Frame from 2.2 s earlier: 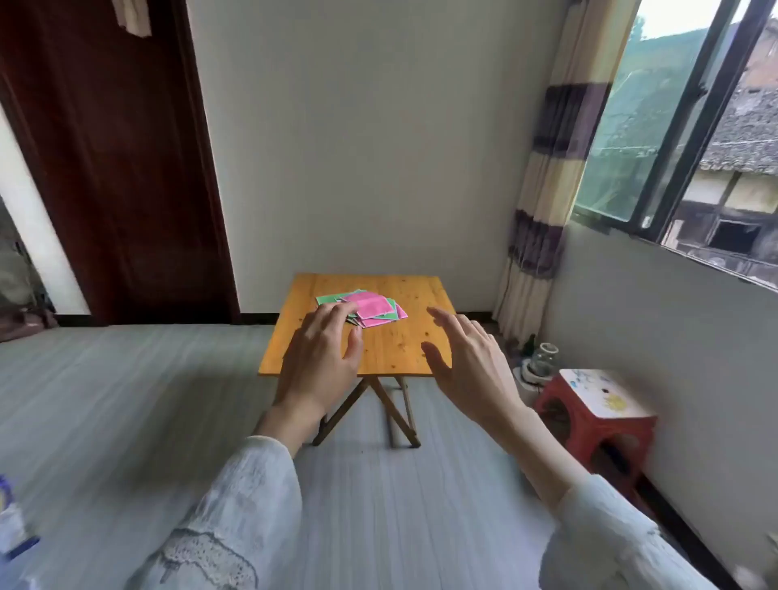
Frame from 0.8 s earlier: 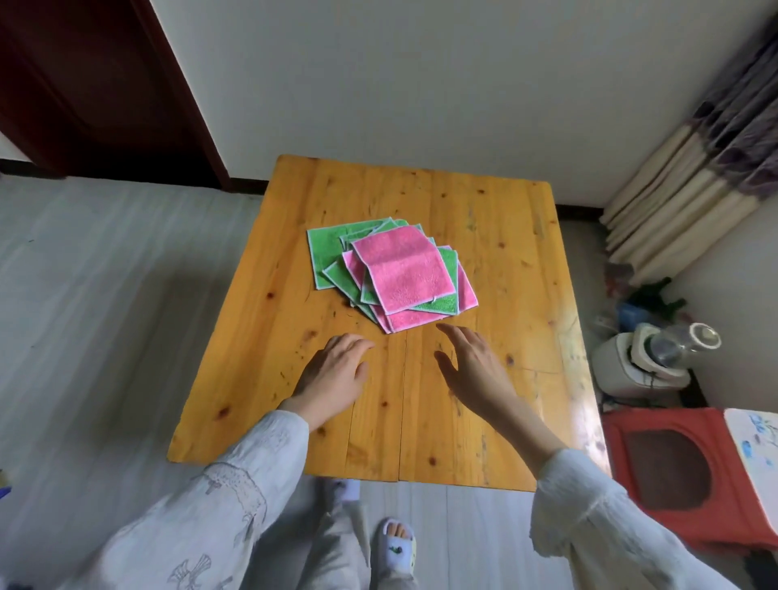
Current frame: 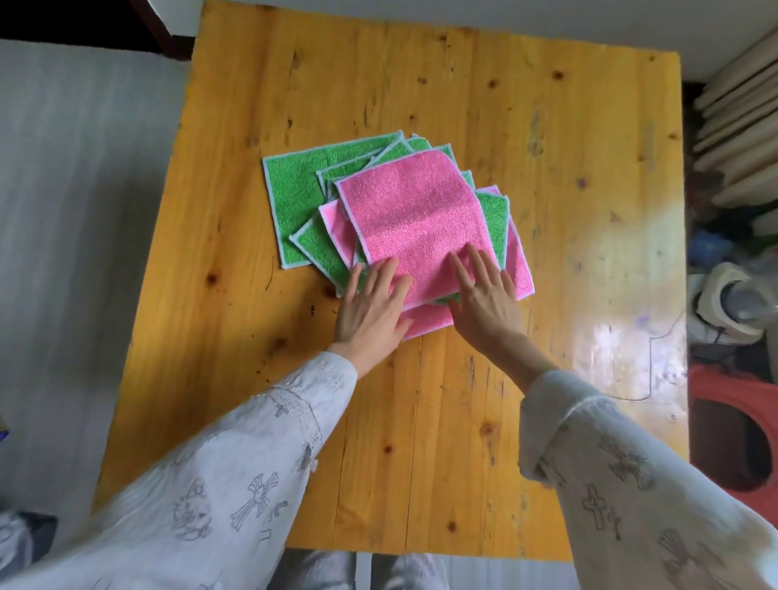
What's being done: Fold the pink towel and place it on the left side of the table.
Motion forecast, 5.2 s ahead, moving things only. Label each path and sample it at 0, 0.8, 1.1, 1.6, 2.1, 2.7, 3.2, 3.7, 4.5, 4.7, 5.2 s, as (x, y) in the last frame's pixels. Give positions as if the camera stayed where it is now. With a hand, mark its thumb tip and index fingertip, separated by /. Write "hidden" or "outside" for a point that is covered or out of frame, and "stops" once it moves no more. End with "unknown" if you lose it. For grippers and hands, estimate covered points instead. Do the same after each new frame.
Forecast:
pink towel: (416, 225) (416, 394) (434, 463) (430, 410) (433, 338) (437, 470) (412, 409) (410, 396) stops
left hand: (404, 317)/(400, 278) (389, 424)/(385, 429) (387, 429)/(394, 434) (359, 404)/(381, 384) (367, 288)/(383, 267) (370, 367)/(389, 358) (345, 431)/(362, 414) (340, 433)/(361, 408) (376, 396)/(368, 348) (369, 393)/(361, 340) (384, 351)/(367, 345)
right hand: (456, 296)/(455, 251) (473, 438)/(467, 438) (494, 445)/(490, 453) (503, 388)/(490, 377) (530, 317)/(517, 300) (531, 391)/(516, 376) (464, 452)/(457, 447) (453, 442)/(445, 430) (426, 400)/(437, 361) (423, 404)/(431, 363) (411, 417)/(419, 371)

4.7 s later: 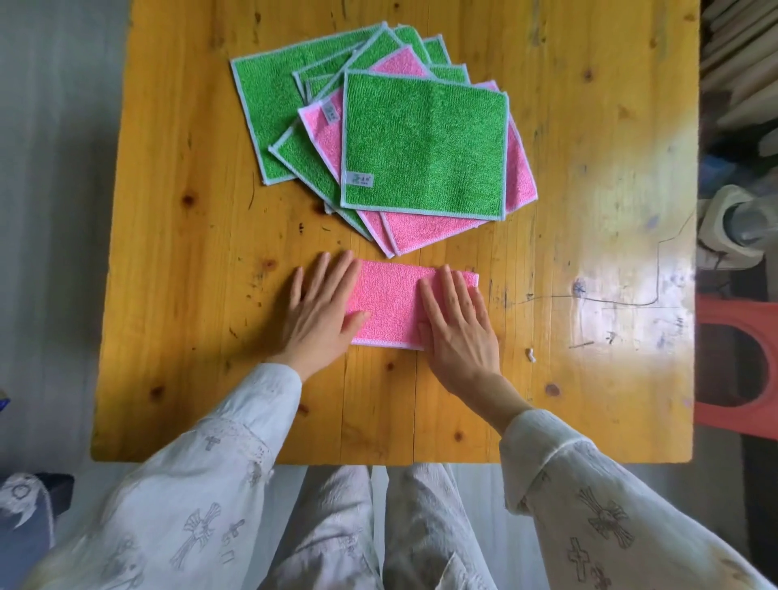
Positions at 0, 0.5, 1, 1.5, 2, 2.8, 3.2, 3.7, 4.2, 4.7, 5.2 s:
pink towel: (404, 304) (402, 307) (434, 311) (430, 310) (422, 308) (394, 305) (395, 311) (396, 314) (401, 319) (398, 316) (400, 311)
left hand: (367, 311)/(356, 256) (380, 265)/(362, 259) (453, 263)/(451, 258) (435, 312)/(447, 261) (449, 322)/(415, 266) (381, 261)/(397, 233) (377, 358)/(410, 334) (382, 365)/(410, 342) (398, 338)/(388, 292) stops
right hand: (424, 319)/(430, 278) (413, 334)/(418, 288) (482, 289)/(464, 322) (474, 309)/(465, 313) (444, 329)/(431, 331) (426, 271)/(425, 267) (444, 293)/(434, 287) (445, 324)/(424, 285) (422, 332)/(416, 289) (420, 332)/(417, 287) (463, 345)/(426, 300)

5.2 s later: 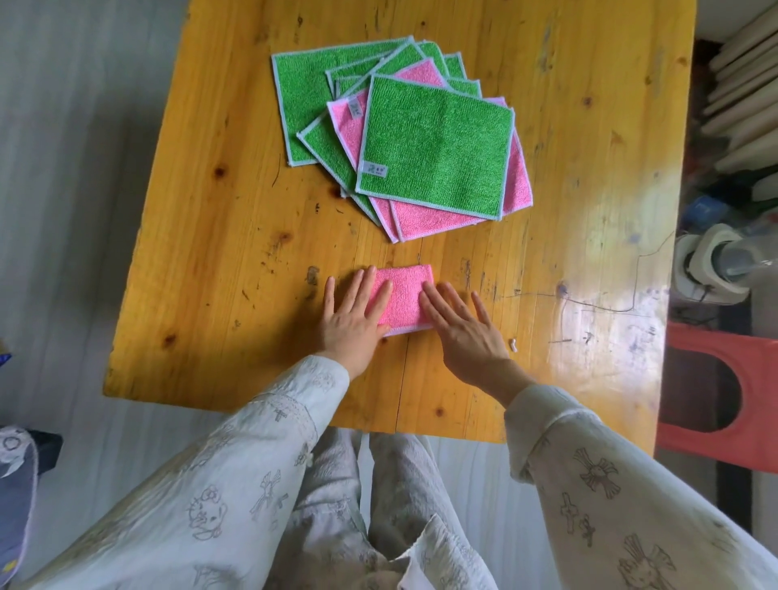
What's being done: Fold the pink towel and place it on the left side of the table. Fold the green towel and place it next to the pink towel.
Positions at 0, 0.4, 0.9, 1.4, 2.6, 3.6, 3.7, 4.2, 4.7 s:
pink towel: (397, 299) (370, 322) (265, 347) (231, 345) stops
green towel: (435, 147) (435, 147) (435, 147) (435, 147) (420, 219) (443, 313) (442, 299) (413, 327) (413, 329)
left hand: (389, 319)/(389, 272) (345, 345)/(361, 291) (237, 381)/(232, 334) (267, 325)/(287, 294) (389, 273)/(400, 250) (415, 281)/(429, 262) (423, 270)/(427, 258) (391, 306)/(387, 277) (386, 306)/(370, 302)
right hand: (452, 330)/(422, 285) (395, 334)/(385, 319) (272, 352)/(262, 328) (342, 298)/(332, 285) (463, 260)/(459, 249) (491, 299)/(473, 282) (501, 291)/(484, 275) (471, 328)/(474, 305) (404, 347)/(405, 298)

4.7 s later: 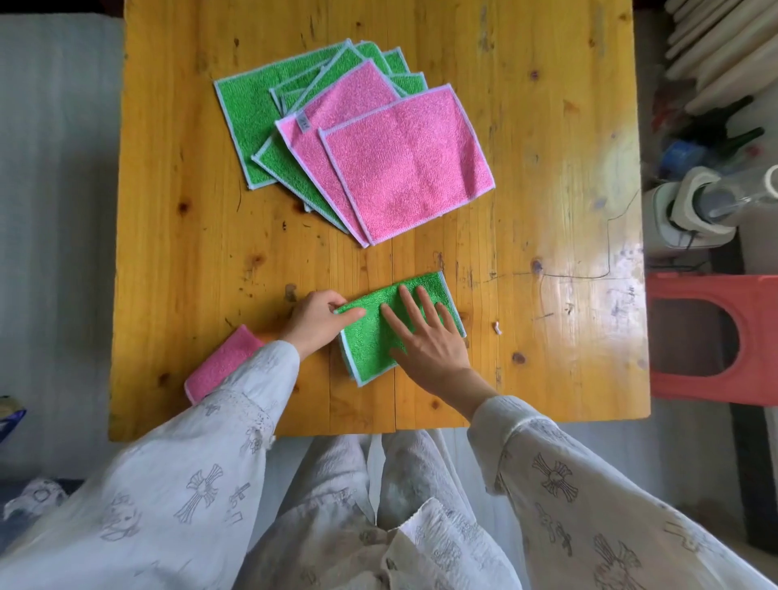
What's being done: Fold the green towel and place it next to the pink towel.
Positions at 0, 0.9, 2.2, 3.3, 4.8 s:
green towel: (396, 327) (418, 316) (410, 309) (416, 310) (388, 374)
left hand: (366, 310)/(351, 308) (429, 276)/(420, 278) (393, 332)/(389, 288) (400, 329)/(407, 275) (339, 250)/(357, 214)
right hand: (390, 346)/(384, 299) (454, 275)/(439, 281) (428, 330)/(437, 290) (454, 333)/(453, 314) (417, 255)/(416, 230)

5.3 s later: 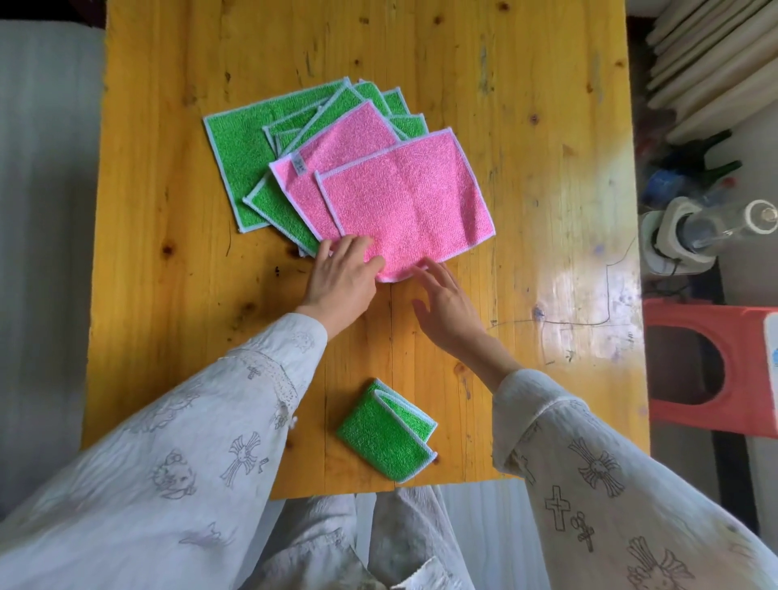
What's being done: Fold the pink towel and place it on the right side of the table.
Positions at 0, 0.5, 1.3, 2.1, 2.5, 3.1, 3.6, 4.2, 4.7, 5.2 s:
pink towel: (406, 202) (434, 289) (535, 412) (509, 388) (507, 386) (503, 385) (519, 389) (504, 386) (511, 387) (503, 384)
left hand: (366, 275)/(373, 266) (383, 339)/(391, 324) (513, 411)/(501, 397) (533, 423)/(533, 384) (521, 420)/(512, 379) (491, 419)/(460, 372) (516, 437)/(539, 403) (529, 443)/(535, 427) (530, 433)/(536, 385) (532, 432)/(542, 377)
right hand: (415, 297)/(410, 262) (470, 350)/(465, 334) (615, 430)/(630, 460) (586, 376)/(582, 375) (544, 423)/(550, 384) (535, 427)/(534, 387) (564, 396)/(542, 400) (558, 382)/(547, 376) (571, 402)/(573, 379) (525, 449)/(543, 393)

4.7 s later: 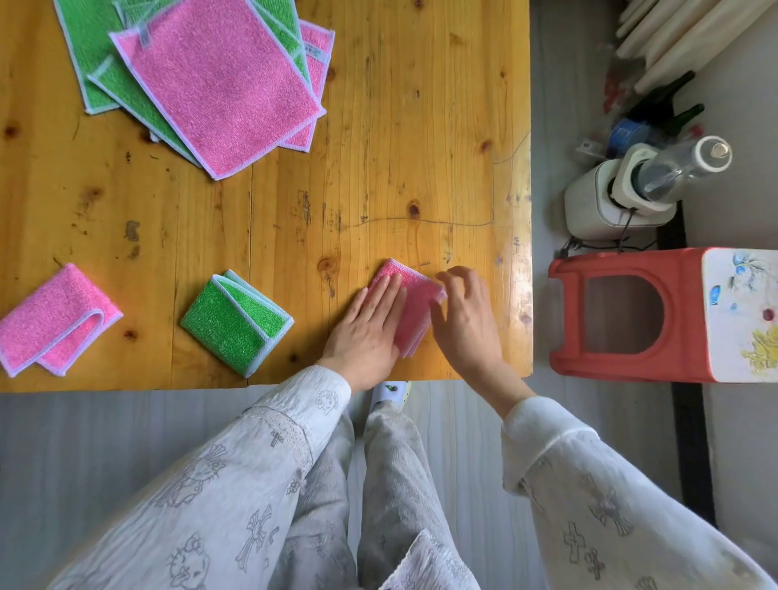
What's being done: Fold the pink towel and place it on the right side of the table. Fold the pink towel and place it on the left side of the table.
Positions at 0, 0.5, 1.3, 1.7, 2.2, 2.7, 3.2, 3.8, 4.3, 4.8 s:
left hand: (396, 333)/(402, 282) (396, 331)/(406, 272) (369, 311)/(409, 264) (387, 320)/(401, 270) (442, 307)/(459, 274) (754, 334)/(745, 295) (670, 157)/(652, 139) (510, 8)/(484, 3) (355, 78)/(328, 76) (309, 97)/(279, 87)
right hand: (438, 300)/(443, 278) (387, 349)/(422, 300) (390, 354)/(423, 305) (402, 326)/(417, 284) (559, 332)/(559, 294) outside outside outside outside (313, 38)/(269, 40)

